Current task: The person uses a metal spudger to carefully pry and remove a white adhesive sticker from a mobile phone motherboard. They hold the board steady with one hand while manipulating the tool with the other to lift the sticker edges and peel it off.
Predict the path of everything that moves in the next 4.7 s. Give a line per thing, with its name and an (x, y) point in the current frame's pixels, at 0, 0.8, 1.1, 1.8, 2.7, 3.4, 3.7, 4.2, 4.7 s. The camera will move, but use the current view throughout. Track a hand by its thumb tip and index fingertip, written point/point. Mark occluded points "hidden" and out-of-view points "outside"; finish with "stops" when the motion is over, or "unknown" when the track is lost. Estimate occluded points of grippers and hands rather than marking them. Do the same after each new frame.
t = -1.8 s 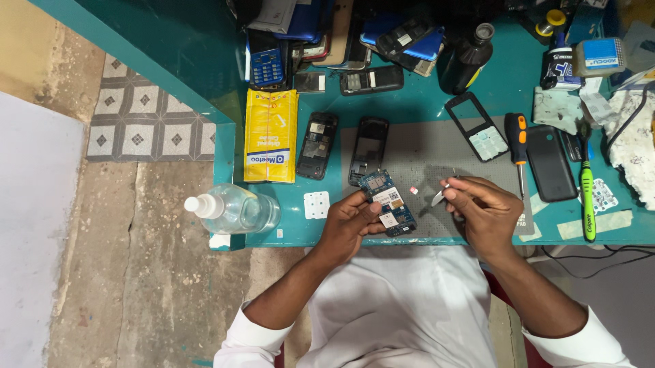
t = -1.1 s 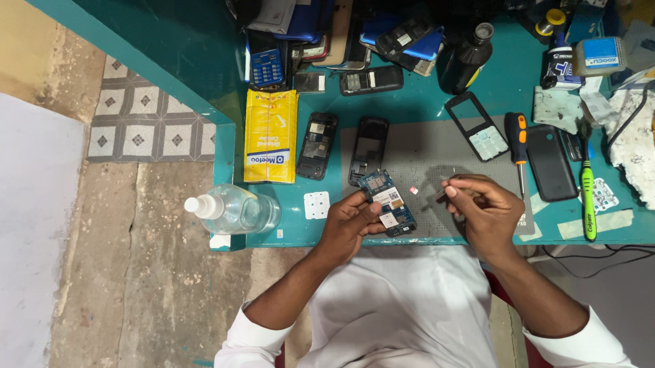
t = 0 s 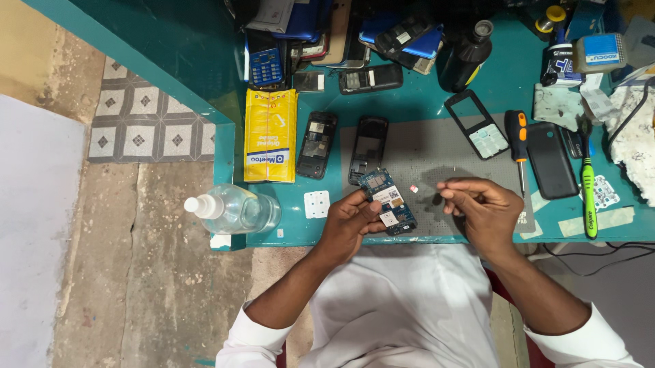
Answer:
thin metal spudger: (436, 194) (445, 206) (444, 203) (441, 192) (409, 220) (417, 208) (419, 209) (417, 211) (416, 214)
right hand: (449, 190)/(450, 184) (450, 192)/(452, 184) (450, 191)/(451, 184) (456, 190)/(459, 189) (414, 221)/(428, 225) (429, 209)/(442, 208) (432, 206)/(445, 204) (430, 207)/(440, 207) (431, 216)/(436, 214)

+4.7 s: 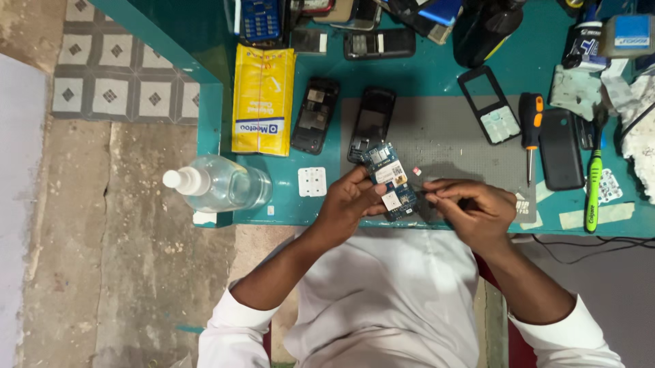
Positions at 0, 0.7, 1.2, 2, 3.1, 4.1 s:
blue phone motherboard with white sticker: (390, 180) (387, 187) (388, 195) (390, 191) (388, 187) (389, 193)
thin metal spudger: (420, 191) (413, 197) (412, 208) stops
right hand: (436, 194)/(442, 192) (423, 208)/(425, 204) (425, 218)/(429, 217) (419, 217)/(427, 223) (412, 218)/(430, 231) (416, 219)/(428, 230)

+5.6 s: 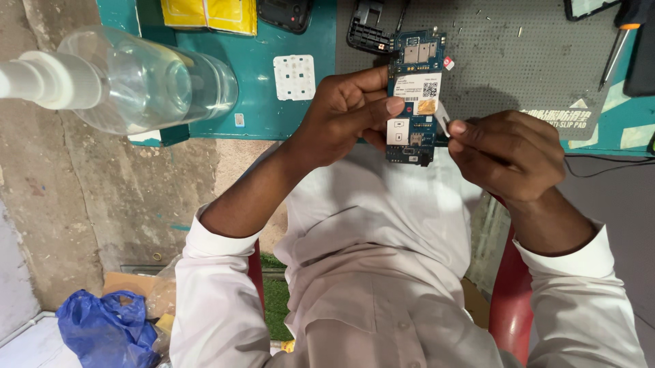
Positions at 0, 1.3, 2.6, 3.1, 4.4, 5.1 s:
thin metal spudger: (442, 119) (443, 116) (446, 109) (441, 121) (433, 131) (434, 125)

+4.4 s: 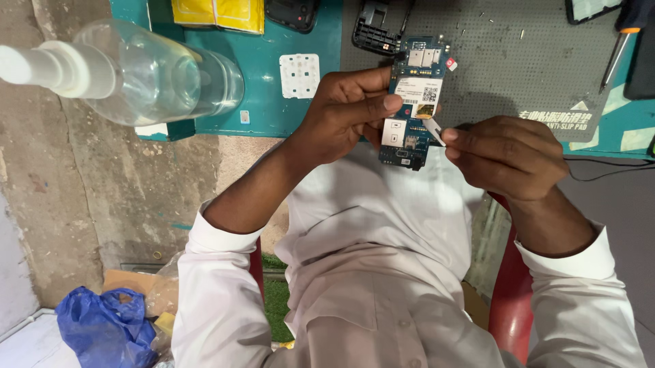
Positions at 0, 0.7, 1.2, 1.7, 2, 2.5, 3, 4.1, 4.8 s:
left hand: (393, 100)/(420, 79) (399, 101)/(420, 70) (406, 109)/(427, 78) (405, 113)/(427, 85) (405, 115)/(427, 87) (405, 112)/(427, 88) (405, 113)/(429, 88) (401, 107)/(426, 83) (402, 104)/(428, 87)

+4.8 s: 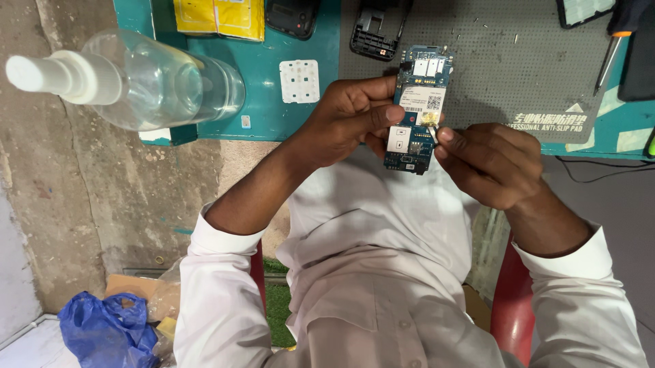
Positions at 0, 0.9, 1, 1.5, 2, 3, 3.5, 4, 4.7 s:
blue phone motherboard with white sticker: (419, 109) (418, 109) (419, 108) (424, 101) (421, 93) (415, 104) (414, 101) (421, 102) (422, 97)
thin metal spudger: (433, 134) (433, 133) (434, 133) (454, 122) (455, 114) (445, 119) (443, 114) (450, 119) (452, 118)
left hand: (398, 110)/(424, 93) (398, 110)/(424, 89) (399, 112)/(424, 91) (404, 107)/(424, 71) (406, 103)/(425, 69) (403, 108)/(427, 79) (400, 105)/(424, 77) (408, 107)/(430, 78) (407, 102)/(428, 69)
right hand: (436, 138)/(450, 151) (434, 142)/(459, 159) (435, 142)/(459, 158) (459, 123)/(480, 141) (464, 117)/(482, 129) (457, 128)/(464, 125) (459, 121)/(468, 113) (461, 126)/(470, 121) (457, 128)/(470, 127)

